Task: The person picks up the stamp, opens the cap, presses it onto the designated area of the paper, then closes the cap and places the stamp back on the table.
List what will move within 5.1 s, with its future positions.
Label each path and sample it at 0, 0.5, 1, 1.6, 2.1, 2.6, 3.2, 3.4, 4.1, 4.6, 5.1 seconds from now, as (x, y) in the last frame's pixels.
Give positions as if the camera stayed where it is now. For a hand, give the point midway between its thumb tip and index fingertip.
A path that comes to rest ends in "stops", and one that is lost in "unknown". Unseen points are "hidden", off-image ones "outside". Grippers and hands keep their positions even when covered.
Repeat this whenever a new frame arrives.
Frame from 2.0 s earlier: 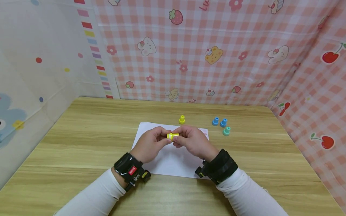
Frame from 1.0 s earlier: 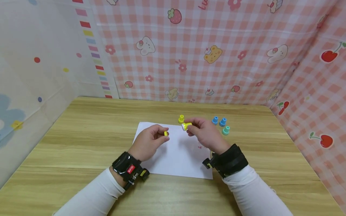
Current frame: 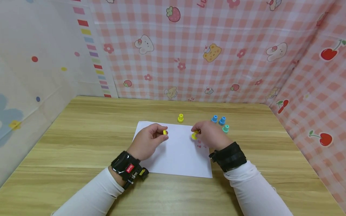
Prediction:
yellow stamp: (195, 136) (194, 137) (194, 138) (193, 139) (193, 139) (193, 139) (194, 123) (192, 124) (177, 137) stops
yellow stamp cap: (165, 132) (165, 132) (165, 132) (165, 132) (165, 133) (165, 132) (166, 132) (167, 133) (171, 137) stops
left hand: (167, 133) (167, 133) (167, 132) (167, 133) (168, 133) (168, 133) (169, 133) (170, 134) (174, 137) stops
right hand: (192, 133) (191, 135) (191, 136) (191, 136) (191, 137) (191, 137) (193, 123) (191, 124) (179, 136) (177, 137) (176, 137)

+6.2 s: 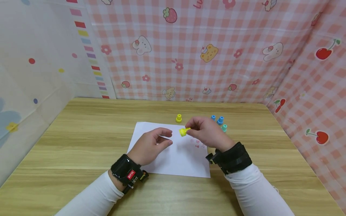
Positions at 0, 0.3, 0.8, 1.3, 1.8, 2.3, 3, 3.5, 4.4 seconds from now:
yellow stamp: (185, 131) (186, 131) (197, 133) (208, 134) (214, 139) stops
yellow stamp cap: (182, 133) (183, 133) (195, 135) (207, 137) (214, 141) stops
left hand: (172, 137) (172, 137) (170, 136) (167, 135) (164, 137) (164, 137) (164, 138) (165, 139) (166, 142)
right hand: (184, 130) (185, 130) (196, 132) (207, 132) (212, 135) stops

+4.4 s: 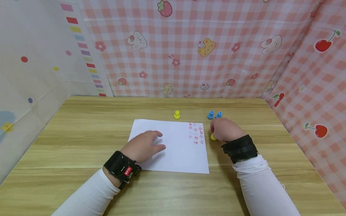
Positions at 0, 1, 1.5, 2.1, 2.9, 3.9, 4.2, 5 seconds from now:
right hand: (211, 133) (211, 133) (211, 133) (212, 133) (211, 134) (212, 133) (213, 131) (188, 114)

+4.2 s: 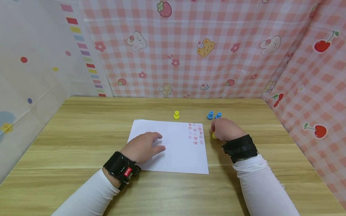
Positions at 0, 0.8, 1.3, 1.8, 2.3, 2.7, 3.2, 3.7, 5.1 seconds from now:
yellow stamp: (177, 114) (177, 114) (176, 117) (172, 122) (167, 132) (166, 132) (167, 133) (181, 124) (189, 140)
yellow stamp cap: (176, 118) (176, 118) (175, 119) (169, 123) (163, 133) (162, 132) (162, 133) (159, 130) (159, 130)
left hand: (163, 141) (161, 137) (161, 136) (161, 131) (165, 132) (164, 133) (164, 133) (162, 131) (161, 131)
right hand: (212, 131) (188, 114) (174, 115) (170, 121) (166, 131) (165, 132) (166, 132) (178, 123) (186, 138)

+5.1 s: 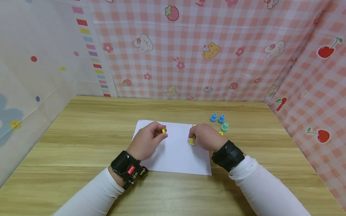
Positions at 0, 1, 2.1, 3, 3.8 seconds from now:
yellow stamp: (192, 141) (194, 134) (176, 138) (218, 125) hidden
yellow stamp cap: (164, 130) (164, 131) (171, 138) (214, 127) hidden
left hand: (166, 131) (167, 131) (174, 138) (165, 133) unknown
right hand: (190, 139) (190, 134) (175, 139) (214, 125) unknown

